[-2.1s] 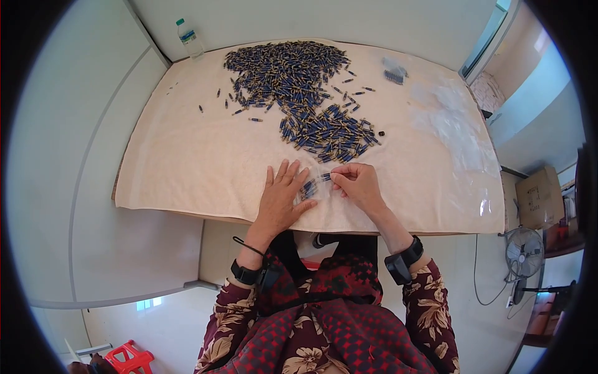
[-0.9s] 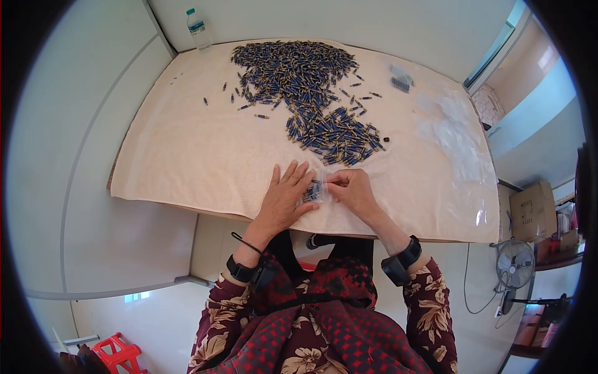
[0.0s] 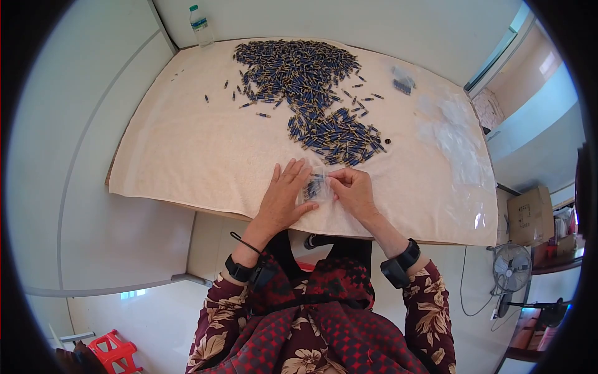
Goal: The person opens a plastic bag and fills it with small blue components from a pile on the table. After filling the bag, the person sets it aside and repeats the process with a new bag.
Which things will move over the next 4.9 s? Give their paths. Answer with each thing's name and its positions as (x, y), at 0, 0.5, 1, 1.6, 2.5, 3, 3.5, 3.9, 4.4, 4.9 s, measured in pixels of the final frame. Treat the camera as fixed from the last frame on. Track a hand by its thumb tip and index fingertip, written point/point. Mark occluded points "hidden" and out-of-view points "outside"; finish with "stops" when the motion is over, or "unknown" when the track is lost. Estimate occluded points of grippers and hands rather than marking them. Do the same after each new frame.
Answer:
small blue components: hidden hidden hidden hidden hidden hidden (349, 154) (355, 153) (343, 160) (326, 170)
left hand: (314, 204)/(311, 170) (312, 206)/(308, 183) (309, 204)/(308, 185) (305, 203)/(312, 186) (306, 203)/(309, 176) (321, 205)/(321, 177) unknown
right hand: (328, 181)/(326, 180) (328, 178)/(327, 178) (328, 177)/(328, 177) (329, 179)/(329, 179) (325, 183)/(325, 179) (326, 187)/(328, 184) (349, 152)/(355, 144) (353, 155)/(357, 152) (345, 158)/(344, 163) (333, 172)/(328, 173)

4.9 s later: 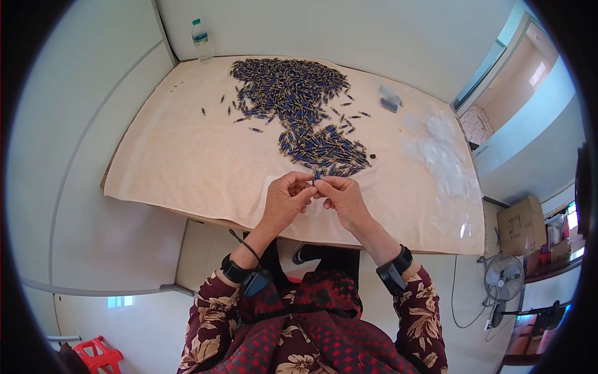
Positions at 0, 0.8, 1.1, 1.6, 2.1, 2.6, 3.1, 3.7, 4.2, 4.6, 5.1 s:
small blue components: (313, 180) (314, 190) (313, 187) (311, 191) (331, 195) (321, 193) (317, 189) (308, 188) hidden hidden hidden
left hand: (314, 187)/(312, 179) (310, 191)/(312, 192) (309, 190)/(313, 192) (308, 196)/(310, 197) (295, 200)/(296, 184) (310, 202)/(300, 195) (314, 201)/(302, 196) (306, 197)/(300, 197) (302, 199)/(301, 197) (287, 199)/(292, 184) (300, 207)/(303, 187)
right hand: (319, 182)/(314, 183) (321, 198)/(320, 194) (319, 188)/(317, 182) (316, 191)/(314, 185) (340, 192)/(337, 191) (327, 191)/(327, 193) (323, 189)/(322, 190) (314, 189)/(314, 187) (311, 191)/(313, 187) stops

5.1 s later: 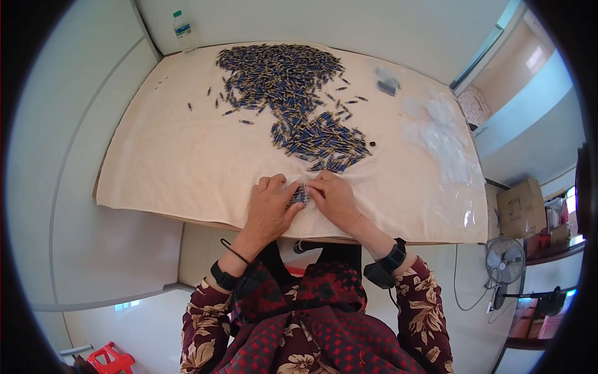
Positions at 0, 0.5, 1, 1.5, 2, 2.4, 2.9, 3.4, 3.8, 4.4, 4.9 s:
small blue components: hidden hidden hidden hidden (338, 163) (339, 161) (341, 160) (342, 161) (341, 159) (308, 179) (307, 184)
left hand: (297, 204)/(299, 184) (297, 207)/(301, 183) (307, 212)/(301, 180) (308, 213)/(301, 179) (307, 212)/(300, 179) (307, 212)/(300, 180) (300, 208)/(300, 186) (299, 208)/(299, 188) (298, 203)/(298, 185) (303, 186)/(306, 189) (302, 187)/(302, 189)
right hand: (312, 189)/(309, 184) (339, 173)/(336, 168) (348, 171)/(342, 162) (346, 172)/(345, 165) (343, 170)/(341, 167) (346, 168)/(343, 161) (344, 164)/(345, 158) (343, 165)/(347, 159) (338, 162)/(341, 163) (309, 185)/(305, 179) (315, 193)/(313, 181)

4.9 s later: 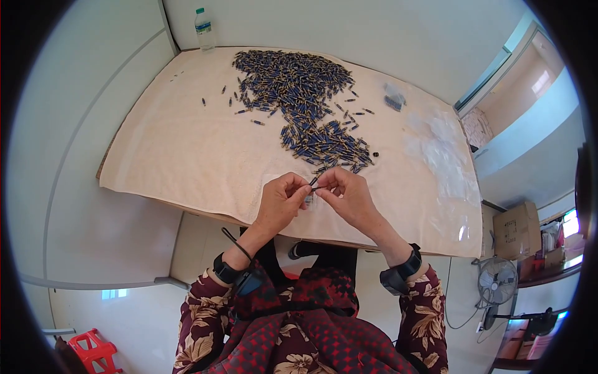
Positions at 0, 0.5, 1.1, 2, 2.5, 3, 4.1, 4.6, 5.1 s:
small blue components: (313, 184) (315, 190) (326, 195) (322, 184) (315, 182) (308, 184) (304, 182) hidden hidden
left hand: (308, 187)/(307, 188) (310, 194)/(309, 197) (311, 202)/(310, 196) (302, 211)/(307, 187) (301, 212)/(307, 186) (299, 212)/(304, 185) (294, 212)/(297, 190) (294, 211)/(298, 189) (304, 194)/(307, 169)
right hand: (319, 192)/(319, 182) (320, 192)/(318, 178) (333, 199)/(332, 194) (327, 181)/(328, 185) (321, 181)/(321, 183) (316, 187)/(315, 188) (312, 182)/(311, 181) (313, 181)/(310, 177) (321, 195)/(326, 194)

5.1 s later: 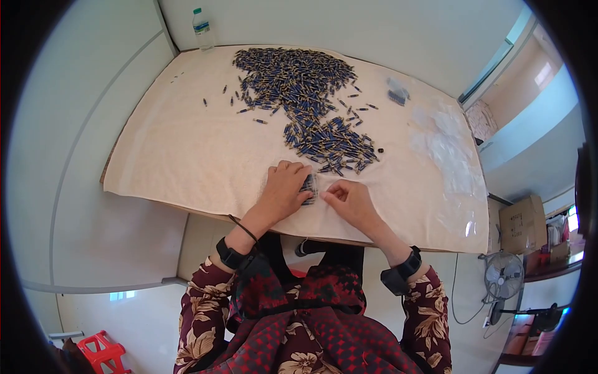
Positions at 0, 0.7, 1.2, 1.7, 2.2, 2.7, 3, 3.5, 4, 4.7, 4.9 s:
clear plastic bag: (309, 189) (310, 188) (309, 194) (313, 191) (312, 194) (308, 197) (305, 201) (297, 207) (296, 208) (299, 205) (302, 205)
left hand: (309, 193)/(311, 168) (303, 188)/(310, 172) (300, 187)/(306, 181) (303, 188)/(303, 186) (306, 185)/(305, 186) (304, 185)/(303, 186) (299, 187)/(301, 186) (301, 188)/(305, 187) (300, 188)/(304, 187) (288, 192)/(291, 179) (300, 237)/(296, 209)
right hand: (326, 194)/(331, 192) (323, 192)/(327, 189) (321, 192)/(321, 188) (326, 185)/(325, 182) (322, 193)/(320, 186) (320, 200)/(319, 199) (318, 199)/(317, 197) (319, 207)/(317, 201) (315, 210)/(303, 200) (315, 205)/(298, 198) (316, 205)/(301, 199)

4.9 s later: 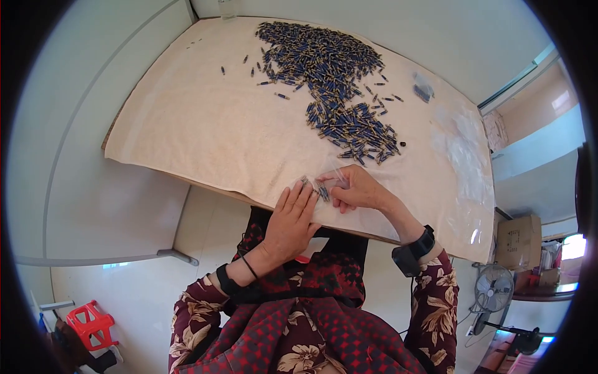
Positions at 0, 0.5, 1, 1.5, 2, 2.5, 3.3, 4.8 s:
clear plastic bag: (320, 190) (321, 194) (327, 183) (403, 128) (424, 87) (424, 88) (426, 85) (445, 86)
left hand: (315, 224)/(316, 193) (318, 228)/(314, 191) (321, 230)/(320, 193) (293, 186)/(292, 164) (300, 187)/(299, 168) (297, 186)/(298, 169) (299, 188)/(300, 172) (295, 188)/(300, 174)
right hand: (336, 192)/(319, 183) (337, 202)/(331, 195) (338, 187)/(334, 181) (418, 126)/(419, 112) (434, 85)/(436, 78) (421, 100)/(427, 93) (424, 97)/(426, 91) (461, 131)/(453, 135)

